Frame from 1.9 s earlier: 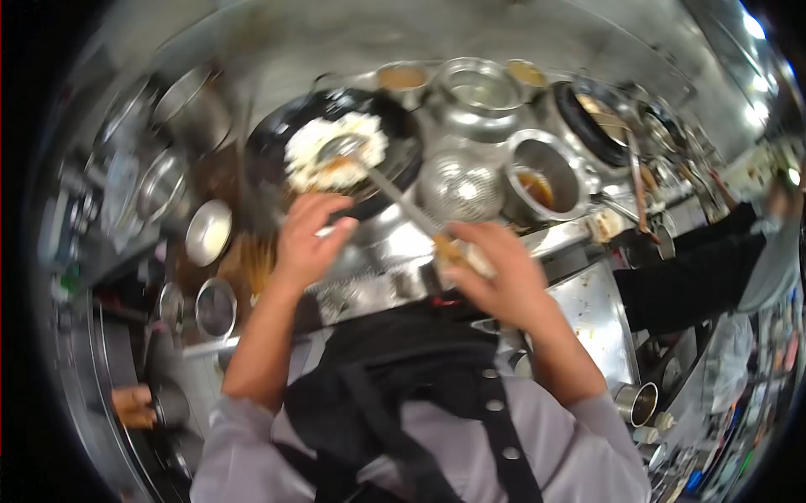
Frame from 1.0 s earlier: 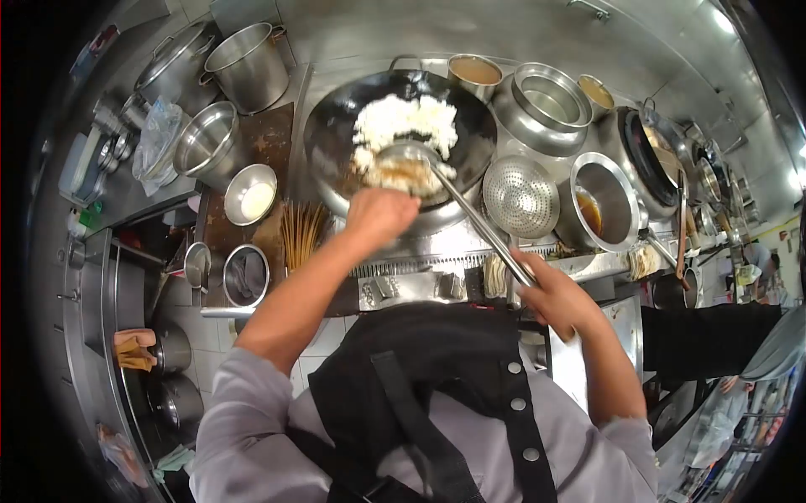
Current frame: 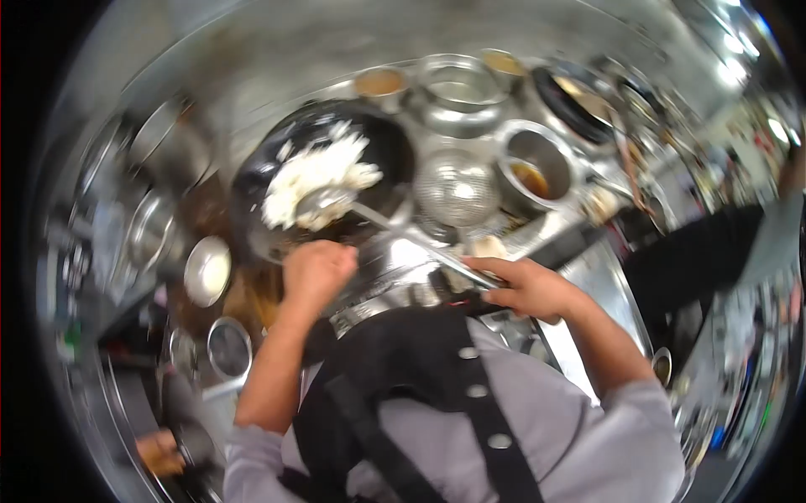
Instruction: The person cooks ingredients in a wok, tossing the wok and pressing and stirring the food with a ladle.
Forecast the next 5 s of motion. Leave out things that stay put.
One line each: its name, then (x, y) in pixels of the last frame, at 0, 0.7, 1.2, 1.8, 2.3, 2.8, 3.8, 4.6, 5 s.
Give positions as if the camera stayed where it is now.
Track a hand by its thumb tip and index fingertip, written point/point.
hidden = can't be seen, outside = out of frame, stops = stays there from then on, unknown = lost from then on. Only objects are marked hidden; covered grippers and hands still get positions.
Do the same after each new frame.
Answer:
black wok: (322, 186) (340, 155) (341, 152) (338, 150) (357, 141) (369, 137) (336, 155) (358, 164) (320, 185)
steel ladle with wooden handle: (405, 234) (382, 222) (382, 222) (382, 222) (382, 222) (382, 222) (382, 222) (422, 229) (400, 218)
left hand: (355, 250)/(340, 261) (354, 211)/(338, 224) (349, 211)/(335, 222) (348, 212)/(335, 223) (352, 209)/(338, 223) (348, 211)/(336, 223) (344, 215)/(327, 226) (378, 223)/(356, 236) (374, 272)/(351, 281)
right hand: (490, 295)/(468, 258) (478, 295)/(470, 302) (454, 312)/(453, 306) (456, 300)/(452, 301) (457, 311)/(458, 306) (461, 310)/(461, 308) (644, 233)/(633, 203) (495, 287)/(474, 248) (483, 286)/(466, 249)

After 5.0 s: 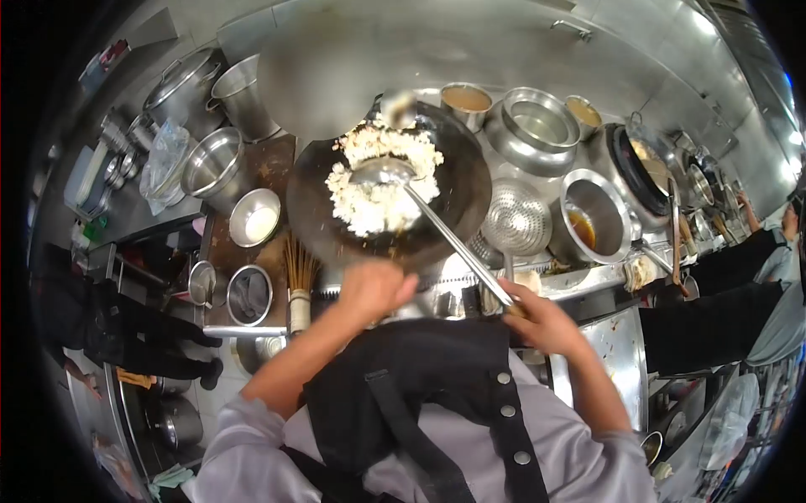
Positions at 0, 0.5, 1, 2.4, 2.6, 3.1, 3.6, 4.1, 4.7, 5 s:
black wok: (388, 186) (385, 182) (385, 174) (382, 151) (382, 151) (383, 156) (399, 152) (423, 153) (406, 152) (406, 152)
steel ladle with wooden handle: (451, 238) (457, 254) (470, 220) (414, 97) (403, 72) (432, 105) (427, 223) stops
left hand: (414, 279)/(390, 281) (405, 273)/(382, 275) (410, 241)/(388, 246) (415, 216)/(392, 219) stops
right hand: (508, 319)/(502, 281) (514, 336)/(509, 296) (550, 304)/(508, 270) (395, 27)/(407, 29) (364, 14)/(380, 15) (430, 42)/(446, 43) (464, 326)/(461, 317) (470, 334)/(476, 328) (478, 329)/(483, 325) (482, 330)/(487, 326)

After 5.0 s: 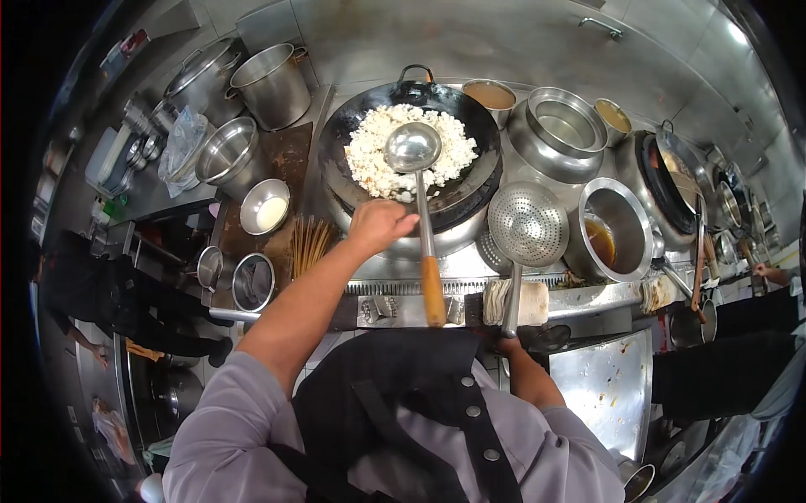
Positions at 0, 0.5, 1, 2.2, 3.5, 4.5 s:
black wok: (409, 148) (400, 151) (381, 172) (378, 179) (374, 202) hidden
steel ladle with wooden handle: (424, 226) (424, 226) (425, 119) (426, 113) (422, 103) hidden
left hand: (417, 215)/(392, 220) (414, 215)/(395, 222) (412, 264)/(394, 266) (402, 279)/(388, 279) (392, 314)/(371, 315) unknown
right hand: (487, 336)/(493, 333) (459, 310)/(464, 278) (402, 37)/(421, 43) (416, 8)/(433, 16) outside/(389, 8) unknown

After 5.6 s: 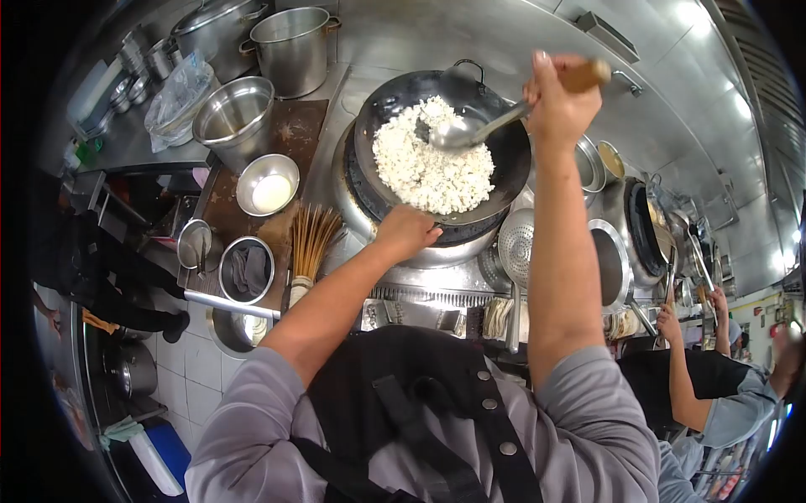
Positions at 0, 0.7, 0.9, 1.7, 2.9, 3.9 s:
steel ladle with wooden handle: (511, 116) (503, 101) (507, 112) (533, 154) (479, 157) (530, 153)
right hand: (522, 52)/(533, 58) (518, 47)/(529, 57) (525, 51)/(535, 62) (584, 110)/(590, 121) (494, 102)/(506, 111) (566, 102)/(574, 110)

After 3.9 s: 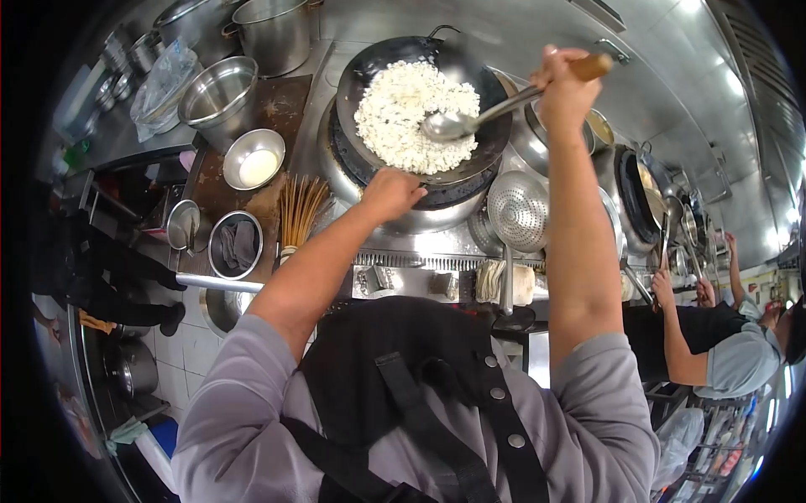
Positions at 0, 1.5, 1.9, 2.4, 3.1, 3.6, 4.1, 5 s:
black wok: (423, 113) (426, 111) (421, 109) (421, 126) (414, 145) (408, 137) (418, 130) (421, 144)
steel ladle with wooden handle: (511, 102) (479, 59) (497, 103) (500, 116) (522, 203) (459, 197) (462, 225) (481, 213)
left hand: (427, 189)/(407, 191) (428, 191)/(408, 194) (429, 190)/(410, 191) (439, 208)/(418, 213) (425, 233)/(399, 234) (418, 235)/(395, 237) (428, 220)/(408, 220) (423, 242)/(401, 243)
right hand: (544, 52)/(553, 60) (465, 14)/(479, 22) (524, 54)/(534, 63) (532, 40)/(543, 50) (589, 178)/(596, 178) (538, 254)/(496, 213) (491, 319)/(493, 273) (507, 304)/(510, 261)

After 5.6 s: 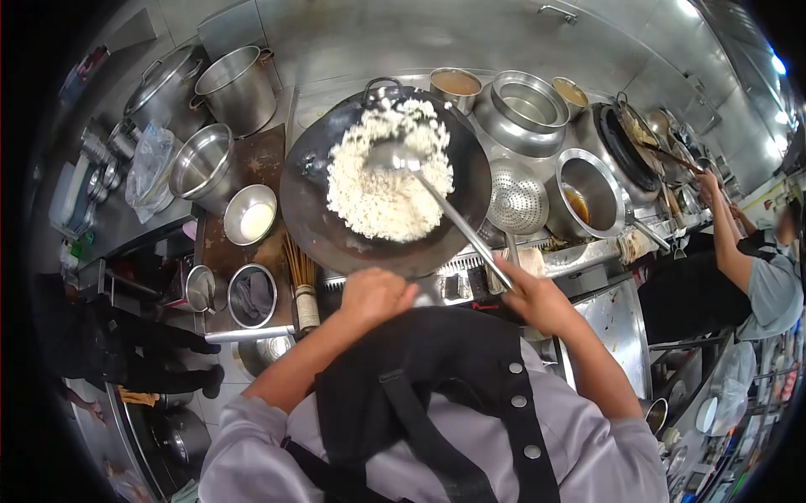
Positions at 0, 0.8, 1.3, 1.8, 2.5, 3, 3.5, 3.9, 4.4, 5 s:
black wok: (385, 180) (386, 180) (388, 177) (383, 169) (389, 160) (388, 172) (386, 173) (385, 138) (388, 137) (391, 132)
steel ladle with wooden handle: (453, 215) (453, 188) (464, 218) (454, 234) (451, 204) (452, 208) (466, 195) (428, 190) (419, 179) (415, 151)
left hand: (414, 283)/(394, 283) (413, 276)/(393, 279) (414, 272)/(392, 277) (411, 259)/(390, 264) (419, 254)/(400, 259) (419, 264)/(400, 269) (418, 267)/(396, 273) (414, 200)/(397, 205) stops
right hand: (510, 292)/(501, 248) (502, 270)/(496, 229) (523, 287)/(515, 250) (518, 305)/(509, 267) (507, 281)/(497, 245) (511, 285)/(503, 250) (513, 278)/(510, 242) (446, 236)/(450, 210) (445, 232)/(442, 207) (440, 196)/(442, 170)

